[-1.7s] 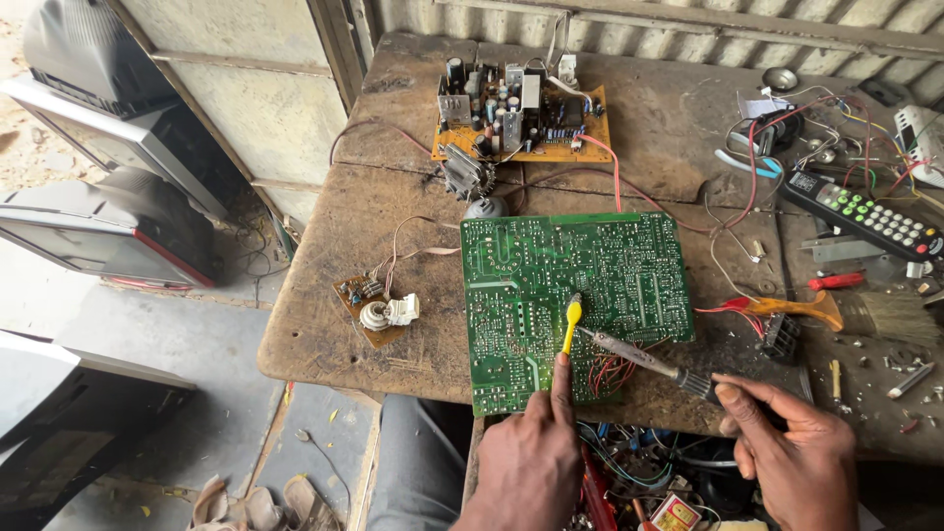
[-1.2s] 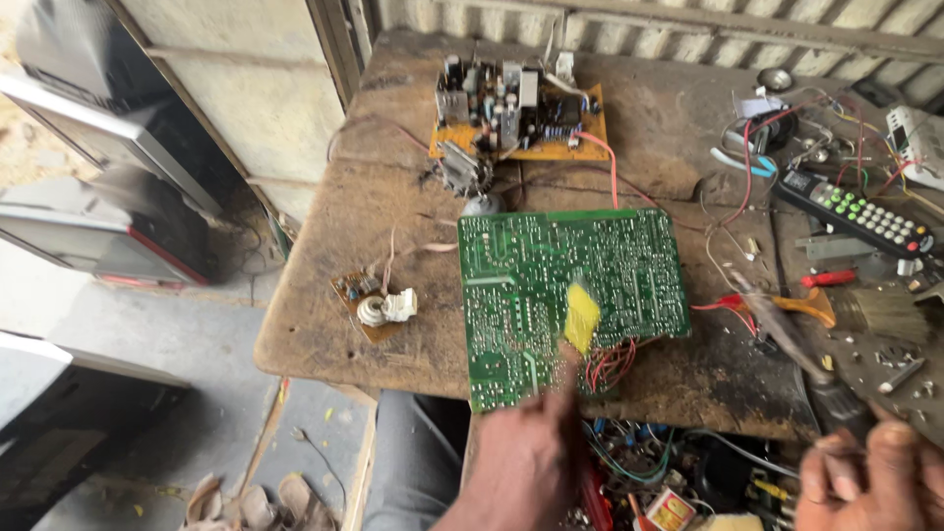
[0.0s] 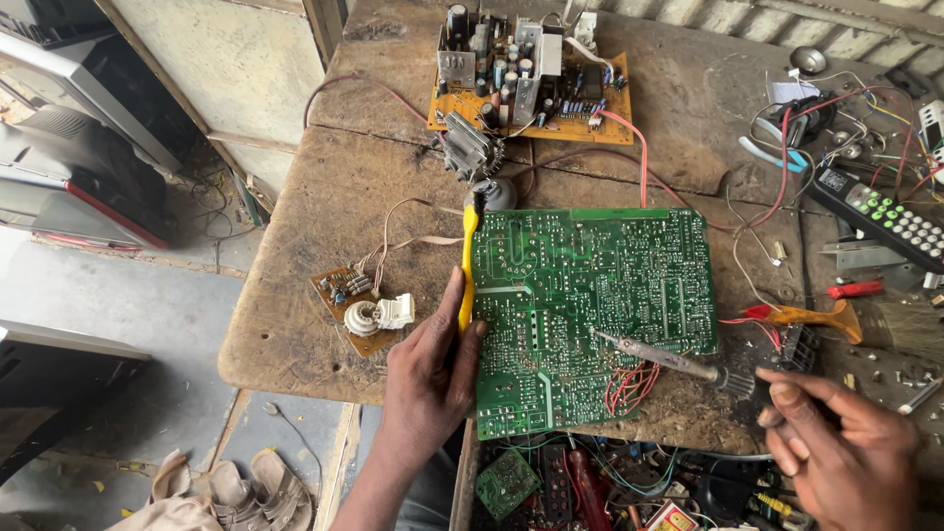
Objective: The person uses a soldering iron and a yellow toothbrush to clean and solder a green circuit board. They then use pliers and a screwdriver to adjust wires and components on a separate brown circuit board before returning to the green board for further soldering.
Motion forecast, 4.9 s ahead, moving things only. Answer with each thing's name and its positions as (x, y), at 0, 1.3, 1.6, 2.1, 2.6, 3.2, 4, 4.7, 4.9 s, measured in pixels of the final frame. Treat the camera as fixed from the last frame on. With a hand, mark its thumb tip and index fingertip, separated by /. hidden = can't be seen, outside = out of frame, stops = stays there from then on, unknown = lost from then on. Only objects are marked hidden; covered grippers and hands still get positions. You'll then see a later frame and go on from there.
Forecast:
yellow toothbrush: (468, 265) (523, 303) (583, 341) (579, 341) (606, 380) (426, 245) (466, 246) (472, 243) (473, 242)
soldering iron: (717, 376) (716, 341) (714, 346) (880, 369) hidden hidden (721, 256) (713, 251) (713, 253)
left hand: (481, 328)/(458, 265) (514, 401)/(507, 325) (566, 426)/(575, 353) (567, 453)/(583, 373) (577, 462)/(583, 426) (456, 298)/(425, 249) (493, 297)/(456, 242) stops
right hand: (781, 393)/(765, 376) (776, 348)/(765, 328) (779, 357)/(769, 337) outside outside outside (770, 207)/(765, 209) (761, 198)/(753, 204) (760, 199)/(754, 206)

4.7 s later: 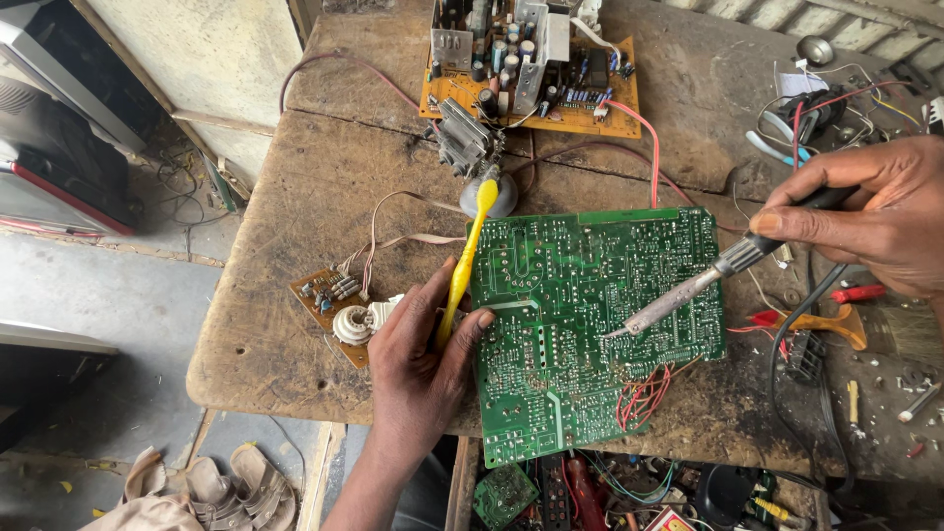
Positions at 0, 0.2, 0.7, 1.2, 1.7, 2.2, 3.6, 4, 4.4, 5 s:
green circuit board with brown component side: (596, 324) (597, 323) (597, 323) (595, 322) (598, 328) (600, 334) (611, 354) (611, 354) (611, 354) (608, 347)
yellow toothbrush: (468, 258) (468, 257) (471, 256) (477, 260) (491, 261) (492, 263) (595, 398) (654, 510) (433, 304) (473, 304)
soldering iron: (720, 268) (719, 269) (718, 267) (700, 257) (694, 259) (696, 265) outside (887, 361) (777, 384) (746, 385)
left hand: (488, 317)/(454, 260) (488, 317)/(453, 260) (490, 316)/(457, 260) (488, 314)/(457, 262) (487, 314)/(469, 264) (487, 317)/(468, 267) (575, 499)/(560, 414) outside/(628, 529) (439, 371)/(419, 312) (466, 369)/(454, 314)
right hand: (775, 216)/(765, 221) (773, 216)/(765, 222) (771, 211)/(765, 220) (745, 201)/(733, 208) (726, 207)/(719, 207) (730, 214)/(720, 210) (859, 332)/(849, 332) outside (862, 382)/(859, 382) (825, 382)/(817, 381)

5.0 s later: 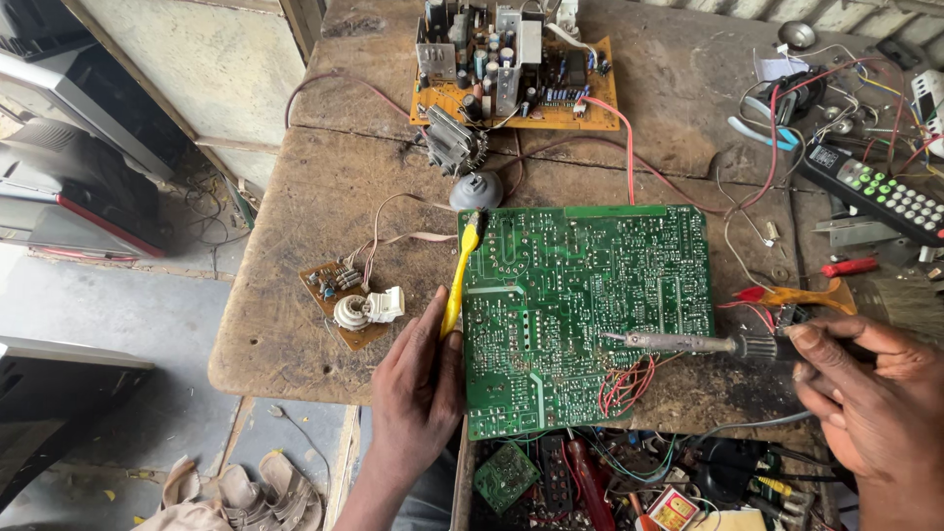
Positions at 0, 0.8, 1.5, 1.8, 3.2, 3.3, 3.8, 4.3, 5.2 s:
green circuit board with brown component side: (586, 310) (585, 306) (583, 305) (583, 304) (580, 300) (580, 299) (570, 293) (569, 299) (580, 306)
yellow toothbrush: (459, 279) (464, 278) (467, 280) (466, 282) (472, 287) (472, 288) (471, 289) (472, 290) (569, 339)
soldering iron: (735, 347) (728, 349) (724, 349) (728, 351) (718, 387) (719, 385) (700, 388) (693, 383) (670, 384)
left hand: (457, 338)/(442, 288) (460, 336)/(448, 287) (460, 339)/(449, 289) (463, 341)/(451, 288) (466, 346)/(456, 290) (468, 345)/(457, 291) (470, 347)/(455, 288) (465, 350)/(452, 296) (550, 427)/(551, 351)
right hand: (809, 336)/(801, 336) (808, 343)/(800, 345) (800, 346)/(796, 348) (806, 346)/(799, 342) (770, 417)/(754, 392) (773, 412)/(761, 394) (746, 422)/(737, 399) (742, 414)/(732, 394) (711, 417)/(702, 400)

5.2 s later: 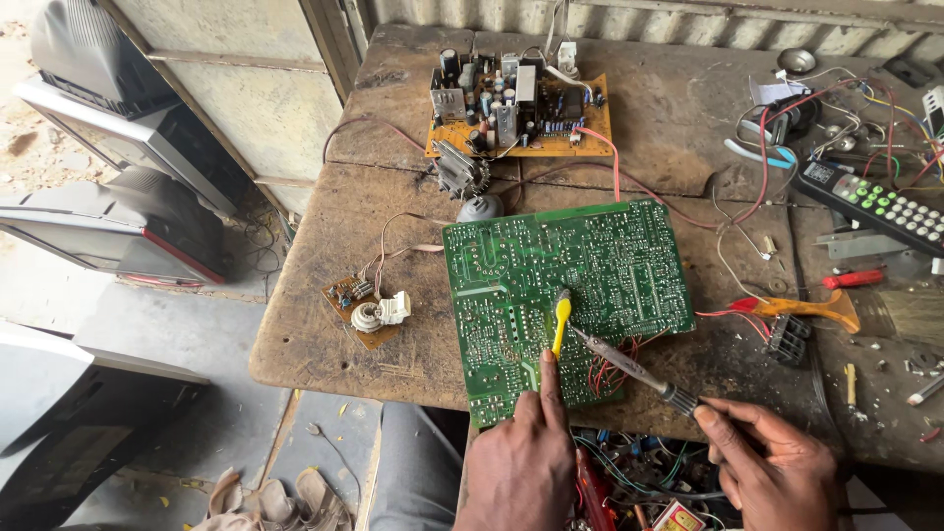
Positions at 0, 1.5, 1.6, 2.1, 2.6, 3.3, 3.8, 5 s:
yellow toothbrush: (558, 342) (421, 279) (422, 275) (439, 271) (445, 273) (440, 273) (440, 273) (559, 346)
soldering iron: (667, 391) (721, 393) (711, 396) (697, 390) (684, 381) (705, 317) (692, 279) (692, 336)
left hand: (540, 425)/(541, 354) (436, 335)/(420, 285) (436, 328)/(415, 280) (449, 330)/(429, 281) (459, 331)/(434, 278) (468, 334)/(433, 277) (467, 335)/(435, 279) (553, 442)/(546, 360)
right hand: (707, 423)/(699, 407) (802, 434)/(779, 420) (792, 427)/(771, 418) (778, 423)/(762, 409) (762, 414)/(750, 397) (793, 314)/(769, 300) (761, 252)/(744, 244) (761, 332)/(753, 323)

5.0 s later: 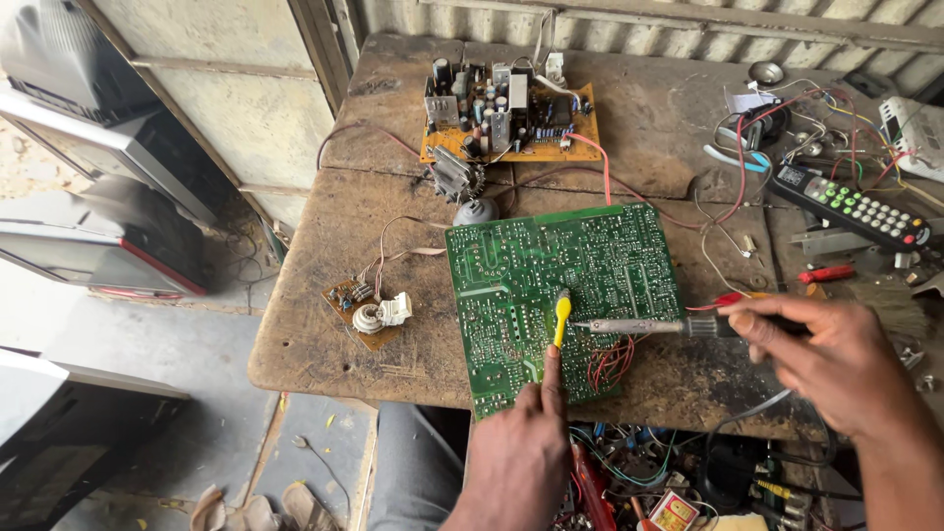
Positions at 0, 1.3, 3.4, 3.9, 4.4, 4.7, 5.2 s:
green circuit board with brown component side: (565, 304) (565, 304) (565, 304) (571, 303) (623, 281) (598, 338) (582, 386)
yellow toothbrush: (558, 339) (602, 461) (595, 509) stops
soldering iron: (686, 326) hidden hidden outside stops
left hand: (552, 434)/(544, 354) (539, 501)/(533, 503) (524, 410)/(484, 363) (491, 332)/(478, 295) (486, 305)/(478, 288) (476, 309)/(474, 291) (486, 331)/(493, 286)
right hand: (748, 323)/(740, 315) outside unknown

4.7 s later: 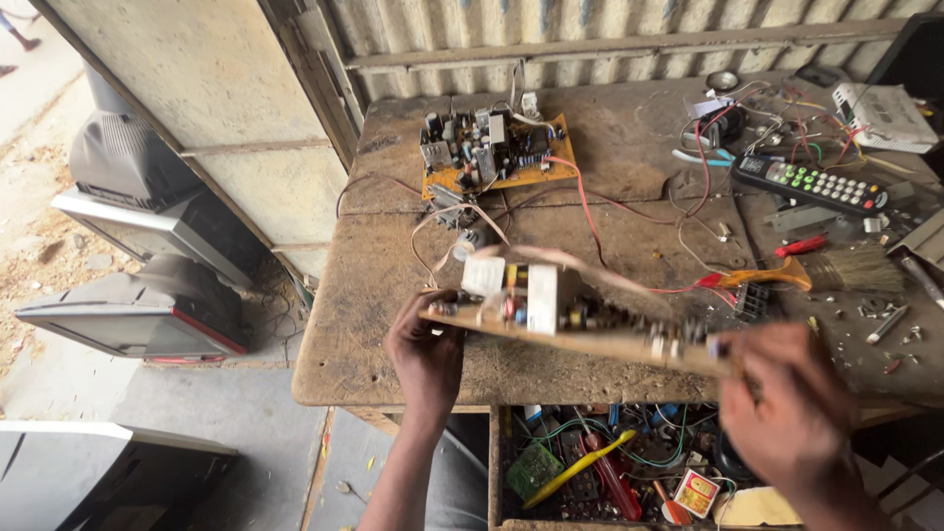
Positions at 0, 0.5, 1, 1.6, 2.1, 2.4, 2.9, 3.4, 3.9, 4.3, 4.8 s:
green circuit board with brown component side: (572, 324) (569, 371) (555, 367) (554, 345) stops
wooden drawer full of tools and parts: (649, 465) (649, 465) (649, 465) (649, 465) (649, 465) (649, 465) (649, 465) (649, 465) (677, 471) (676, 477) (673, 481)
small loop of solder wire: hidden hidden hidden hidden hidden hidden hidden (718, 500) (702, 496) (702, 518) (711, 523)
left hand: (465, 312)/(461, 297) (478, 333)/(479, 292) (441, 306)/(450, 273) (428, 289)/(434, 276) (439, 285)/(438, 274) stops
right hand: (725, 355)/(741, 349) (684, 448)/(677, 439) (619, 478)/(611, 459) (660, 472)/(663, 457) (677, 495)/(678, 470) (658, 460)/(639, 430) (625, 480)/(619, 451) (719, 476)/(735, 467) outside/(702, 515) outside (709, 497)/(734, 485)

